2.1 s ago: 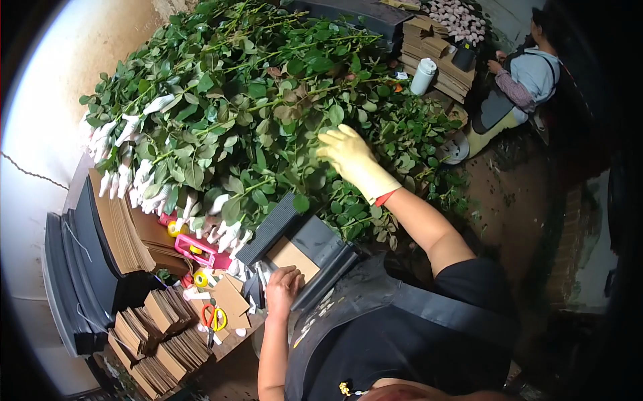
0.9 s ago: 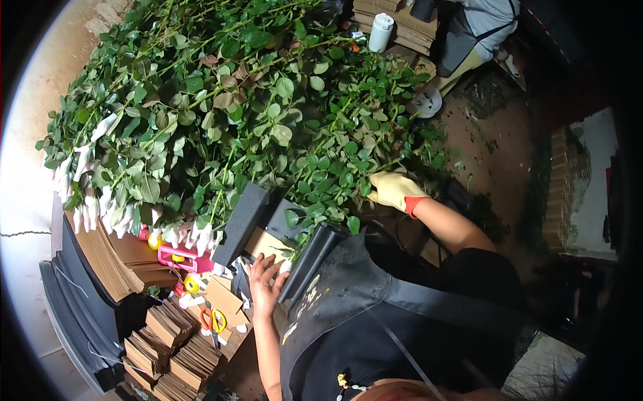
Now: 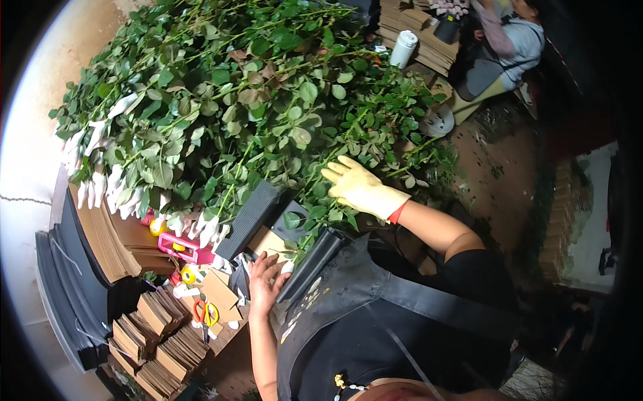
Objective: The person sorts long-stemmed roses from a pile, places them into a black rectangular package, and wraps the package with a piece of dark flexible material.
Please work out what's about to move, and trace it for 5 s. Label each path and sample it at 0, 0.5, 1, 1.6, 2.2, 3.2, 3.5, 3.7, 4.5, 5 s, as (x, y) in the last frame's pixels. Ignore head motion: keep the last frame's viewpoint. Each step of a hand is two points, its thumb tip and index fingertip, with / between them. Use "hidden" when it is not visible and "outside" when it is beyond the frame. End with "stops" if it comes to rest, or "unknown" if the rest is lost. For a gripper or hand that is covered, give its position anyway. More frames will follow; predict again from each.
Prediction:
long-stemmed rose: hidden (237, 104) (220, 94) (348, 178) (334, 202) stops
long-stemmed rose: hidden hidden hidden (228, 96) (208, 89) (331, 174) (321, 192) (321, 192) hidden hidden
long-stemmed rose: hidden hidden hidden hidden hidden (263, 159) (263, 159) (259, 143) (320, 192) (320, 192)
long-stemmed rose: hidden hidden hidden hidden hidden hidden hidden hidden (225, 128) (205, 74)
left hand: (288, 276)/(283, 265) (293, 275)/(288, 263) (295, 270)/(289, 261) (295, 271)/(246, 257) (293, 268)/(284, 254) (288, 261)/(249, 246) (286, 263)/(271, 250) (283, 260)/(268, 246) (276, 258)/(259, 244) (281, 260)/(261, 246)
right hand: (345, 200)/(337, 194) (315, 168)/(306, 155) (245, 80)/(233, 78) (369, 162)/(364, 162) (236, 75)/(235, 70) (355, 145)/(350, 147) (299, 141)/(289, 127) (290, 137)/(278, 130) (319, 149)/(303, 144) (260, 11)/(240, 11)

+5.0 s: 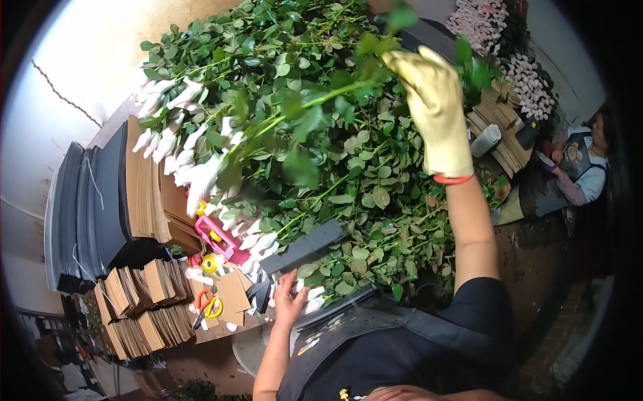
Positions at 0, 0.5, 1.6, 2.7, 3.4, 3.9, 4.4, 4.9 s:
long-stemmed rose: (370, 254) (370, 254) (370, 254) (370, 254) (370, 254) (357, 265) (338, 280) (339, 280)
long-stemmed rose: (327, 96) (297, 68) hidden hidden hidden hidden hidden hidden
long-stemmed rose: (340, 182) (330, 192) (341, 262) stops
white mesh bud sleeves: hidden hidden (308, 274) (292, 274) (296, 287) (299, 298) (277, 313) (299, 320)
left hand: (308, 290)/(296, 270) (310, 288)/(300, 268) (315, 279)/(294, 260) (298, 266)/(299, 272) (309, 283)/(305, 287) (300, 288)/(294, 297) (273, 302)/(271, 308) (306, 299)/(306, 302)
right hand: (407, 69)/(390, 58) (339, 186)/(340, 179) (350, 268)/(349, 248) (328, 257)/(336, 247) (332, 266)/(337, 250) (336, 277)/(336, 252) (336, 279)/(334, 252) (338, 291)/(338, 289)

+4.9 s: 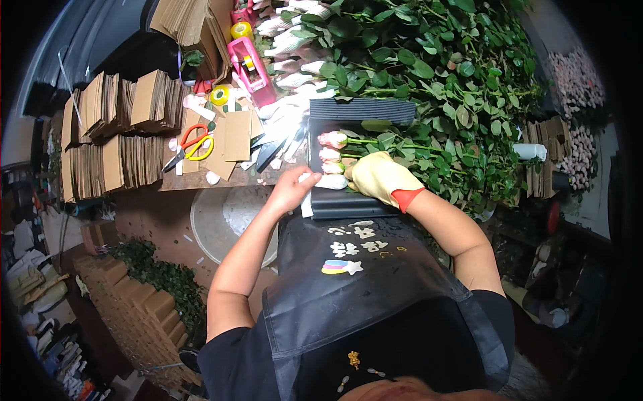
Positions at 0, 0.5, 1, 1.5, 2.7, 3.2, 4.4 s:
white mesh bud sleeves: (307, 195) (237, 215) (237, 215) (237, 215) hidden hidden hidden
left hand: (319, 177)/(313, 181) (336, 184)/(308, 144) (337, 188)/(327, 142) (340, 177)/(328, 146) (336, 153)/(329, 143) (335, 148)/(328, 129) (357, 174)/(360, 137)
right hand: (356, 184)/(355, 181) (358, 185)/(357, 181) (347, 173)/(352, 170) (349, 162)/(352, 159) (353, 146)/(344, 135) (381, 163)/(378, 159) (365, 174)/(366, 151)

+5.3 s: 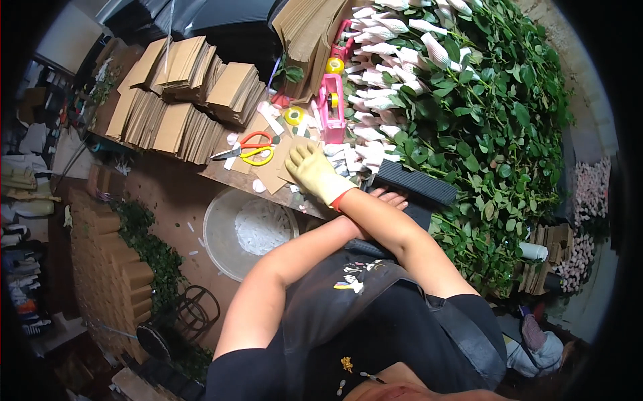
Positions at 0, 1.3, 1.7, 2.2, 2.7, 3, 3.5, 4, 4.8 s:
dark flexible sheet: (412, 213) (485, 256) (509, 261) stops
small brown cardboard piece: (294, 162) (391, 216) (388, 214) (390, 204) stops
long-stemmed rose: hidden hidden (461, 183) (456, 239) (423, 257) stops
long-stemmed rose: hidden hidden hidden hidden (465, 190) (481, 179) (457, 243) (502, 207) hidden
left hand: (392, 224)/(405, 203) (370, 225)/(373, 220) (366, 222)/(370, 217) (362, 237)/(372, 207) (358, 230)/(366, 220) (360, 236)/(366, 224) (360, 234)/(372, 193) (360, 237)/(365, 221) (362, 239)/(371, 219)
right hand: (299, 171)/(291, 157) (416, 207)/(415, 214) (476, 190)/(478, 186) (477, 249)/(476, 248) (481, 214)/(480, 211) (488, 190)/(483, 183) (467, 244)/(470, 253) (515, 228)/(508, 236) (479, 209)/(478, 198)

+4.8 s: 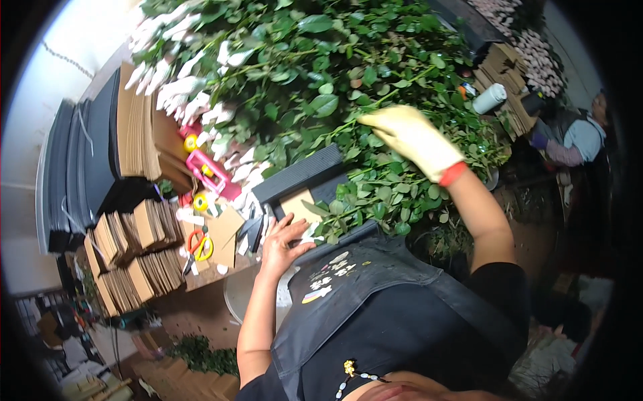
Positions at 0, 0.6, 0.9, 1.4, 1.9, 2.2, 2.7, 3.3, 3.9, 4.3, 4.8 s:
long-stemmed rose: (352, 122) (367, 175) (364, 193) (377, 191) (377, 191) (377, 191) (377, 191) hidden hidden hidden hidden
long-stemmed rose: hidden hidden hidden hidden (319, 84) (316, 79) (296, 122) (379, 172) (366, 186) stops
bunch of long-stemmed roses: hidden hidden hidden hidden hidden hidden hidden (320, 36) (320, 36) outside outside
left hand: (313, 246)/(306, 226) (312, 236)/(297, 211) (312, 234)/(302, 210) (309, 233)/(305, 214) (305, 226)/(304, 215) (305, 224)/(304, 215) (308, 223)/(307, 215) (307, 223)/(287, 199) (305, 224)/(292, 200) (308, 228)/(294, 205) (310, 230)/(295, 206)
right hand: (378, 133)/(369, 125) (391, 162)/(379, 165) (384, 185)/(377, 186) (330, 52)/(326, 40) (329, 83)/(325, 72) (324, 79)/(326, 70) (347, 85)/(333, 78) (406, 165)/(404, 167) (356, 24)/(335, 8) outside outside

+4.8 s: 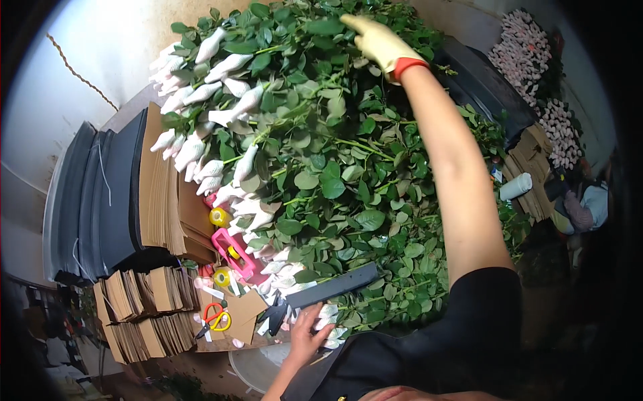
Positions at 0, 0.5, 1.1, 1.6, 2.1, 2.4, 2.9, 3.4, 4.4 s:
long-stemmed rose: (327, 135) (342, 119) (363, 169) hidden hidden hidden hidden hidden hidden
long-stemmed rose: hidden hidden (363, 218) (339, 204) (346, 92) (351, 75) hidden hidden hidden
long-stemmed rose: hidden hidden hidden hidden (393, 258) (382, 247) (398, 294) (373, 318) (372, 301)
left hand: (334, 326)/(322, 304) (331, 321)/(321, 300) (329, 316)/(318, 295) (327, 316)/(320, 297) (332, 317)/(322, 297) (333, 316)/(324, 295) (332, 316)/(321, 297) (335, 313)/(321, 296) (314, 300)/(317, 302)
right hand: (352, 27)/(352, 17) (369, 131)/(370, 128) (390, 196)/(378, 185) (386, 209)/(364, 198) (376, 123)/(363, 97) (380, 234)/(386, 233) (484, 259)/(462, 257) (368, 307)/(369, 285) (345, 293)/(355, 284)

